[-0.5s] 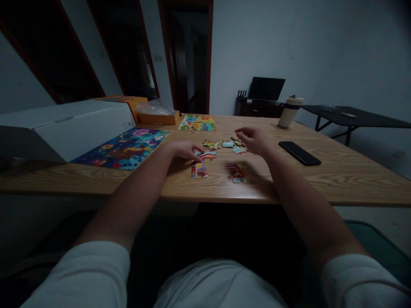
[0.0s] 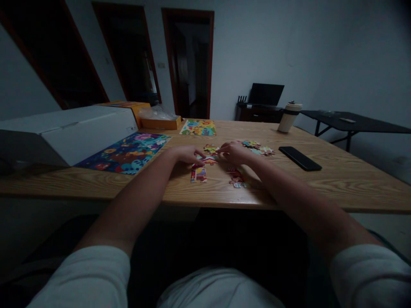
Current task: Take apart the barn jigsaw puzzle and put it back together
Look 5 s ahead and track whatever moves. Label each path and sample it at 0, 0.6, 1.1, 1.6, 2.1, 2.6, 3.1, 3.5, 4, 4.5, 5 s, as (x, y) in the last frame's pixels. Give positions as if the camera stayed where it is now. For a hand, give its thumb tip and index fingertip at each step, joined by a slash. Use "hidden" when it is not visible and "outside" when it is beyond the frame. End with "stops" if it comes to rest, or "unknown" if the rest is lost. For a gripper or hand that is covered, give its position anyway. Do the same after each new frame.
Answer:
red barn middle puzzle piece: hidden (213, 146) (218, 145) (213, 153) (214, 155) (210, 163) (210, 166) (210, 170) (209, 174) stops
left hand: (203, 165)/(207, 158) (205, 165)/(207, 158) (205, 163)/(206, 158) (213, 155)/(215, 150) (211, 155)/(211, 151) (201, 161)/(200, 158) (201, 166)/(200, 163) stops
right hand: (225, 153)/(216, 152) (223, 157)/(213, 150) (217, 142)/(220, 144) (210, 154)/(211, 150) (218, 152)/(216, 148) (217, 162)/(214, 163) (210, 168)/(212, 166) (216, 178)/(215, 173) (213, 180)/(208, 177) (215, 181)/(208, 177) (208, 181)/(205, 176)

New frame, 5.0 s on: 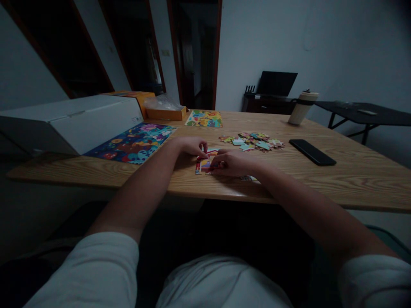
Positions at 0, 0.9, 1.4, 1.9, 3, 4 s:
red barn door puzzle piece: (248, 178) (245, 170) (240, 172) (238, 172) (234, 166) (229, 165)
left hand: (208, 159)/(206, 155) (220, 177)/(225, 163) (220, 175)/(226, 163) (222, 167)/(223, 158) (209, 158)/(212, 153) (211, 159)/(213, 152)
right hand: (213, 174)/(210, 169) (246, 182)/(238, 165) (241, 183)/(236, 170) (238, 178)/(235, 171) (233, 174)/(228, 172) (231, 175)/(223, 174)

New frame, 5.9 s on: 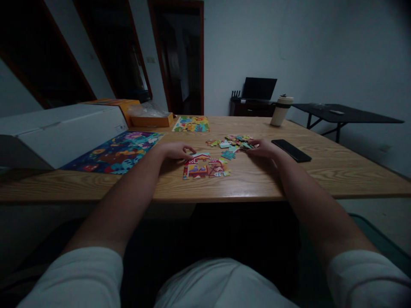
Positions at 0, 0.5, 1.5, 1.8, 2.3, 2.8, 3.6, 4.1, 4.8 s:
yellow-green corner puzzle piece: (229, 155) (229, 155) (229, 155) (230, 150) (233, 146) (213, 167) (190, 184) (188, 185) (188, 174)

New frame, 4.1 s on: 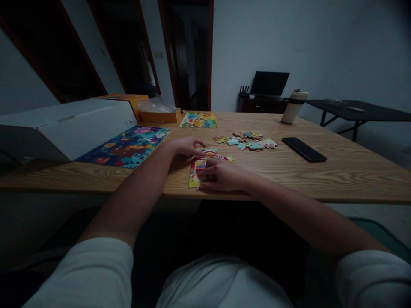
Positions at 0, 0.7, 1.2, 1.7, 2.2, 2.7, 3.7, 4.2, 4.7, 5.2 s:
yellow-green corner puzzle piece: (195, 181) (194, 170) stops
green and brown puzzle piece: (220, 139) (220, 139) (220, 139) (218, 141) (207, 170) stops
right hand: (202, 188)/(204, 183) (235, 146)/(231, 140) (231, 144)/(230, 138) (218, 138)/(220, 138) (209, 170)/(206, 165) (210, 175)/(204, 167) (218, 154)/(213, 152) (255, 133)/(251, 130) (260, 137)/(259, 132) (236, 147)/(234, 145)

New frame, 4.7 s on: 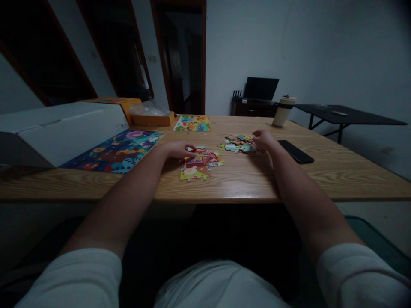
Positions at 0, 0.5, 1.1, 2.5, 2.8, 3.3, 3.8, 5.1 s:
green puzzle piece with teal back: (232, 148) (231, 147) (232, 143) (223, 147) stops
brown and blue puzzle piece: hidden hidden hidden hidden hidden hidden (255, 144) (246, 133)
left hand: (195, 157)/(197, 152) (197, 159)/(197, 150) (197, 157)/(198, 152) (202, 163)/(202, 152) (199, 163)/(198, 151) stops
right hand: (252, 140)/(252, 135) (230, 150)/(228, 148) (234, 143)/(233, 145) (239, 139)/(237, 136) (255, 142)/(253, 137) (247, 155)/(246, 146) (252, 144)/(253, 146) (245, 129)/(245, 130)

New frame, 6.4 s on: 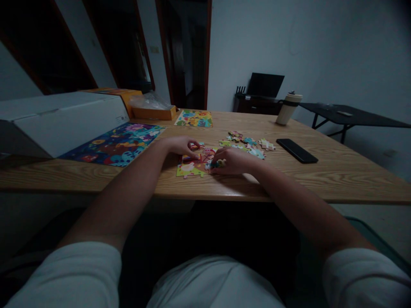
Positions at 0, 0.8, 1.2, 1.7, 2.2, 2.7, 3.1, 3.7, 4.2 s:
light blue and red puzzle piece: hidden hidden (249, 140) (249, 136) (247, 141) (237, 139) (206, 145) (201, 147) (197, 148)
left hand: (199, 159)/(201, 147) (198, 159)/(202, 148) (197, 159)/(199, 146) (197, 158)/(199, 146) (198, 159)/(198, 147) (202, 146)/(201, 138) (205, 148)/(205, 142) unknown
right hand: (212, 173)/(212, 167) (210, 170)/(214, 168) (251, 136)/(254, 137) (251, 136)/(251, 129) (244, 145)/(242, 140) (234, 142)/(233, 135) (213, 151)/(212, 141) (225, 145)/(221, 139) (225, 146)/(222, 140)

